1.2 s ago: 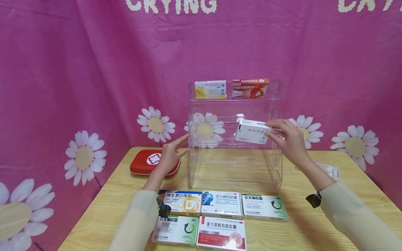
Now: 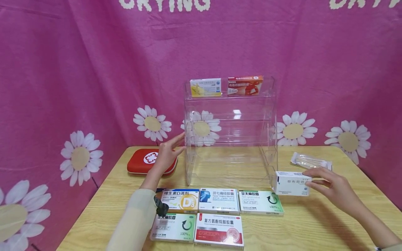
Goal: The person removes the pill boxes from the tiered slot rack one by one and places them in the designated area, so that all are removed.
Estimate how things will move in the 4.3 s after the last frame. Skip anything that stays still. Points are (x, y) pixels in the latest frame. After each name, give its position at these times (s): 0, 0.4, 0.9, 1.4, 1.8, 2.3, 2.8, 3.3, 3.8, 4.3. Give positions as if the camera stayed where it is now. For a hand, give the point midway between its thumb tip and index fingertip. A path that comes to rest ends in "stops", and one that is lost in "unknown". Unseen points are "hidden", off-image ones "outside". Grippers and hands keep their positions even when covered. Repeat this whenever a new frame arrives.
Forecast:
white pill box: (293, 183) (300, 195) (302, 200) (301, 202) (298, 201) stops
red-orange pill box: (245, 86) (245, 86) (245, 86) (245, 86) (245, 86) (245, 86) (245, 86) (244, 86) (245, 79) (252, 90)
right hand: (303, 178) (308, 185) (308, 190) (305, 191) (305, 176) (287, 127) (264, 90) (256, 84) (259, 78) (269, 90)

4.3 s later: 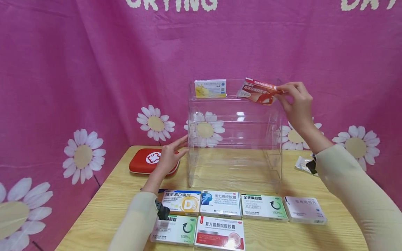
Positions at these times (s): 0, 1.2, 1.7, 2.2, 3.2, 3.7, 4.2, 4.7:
red-orange pill box: (258, 92) (270, 193) (272, 222) (272, 235) stops
right hand: (276, 92) (288, 187) (286, 211) (282, 220) (282, 213) (271, 166) (251, 113) (230, 87)

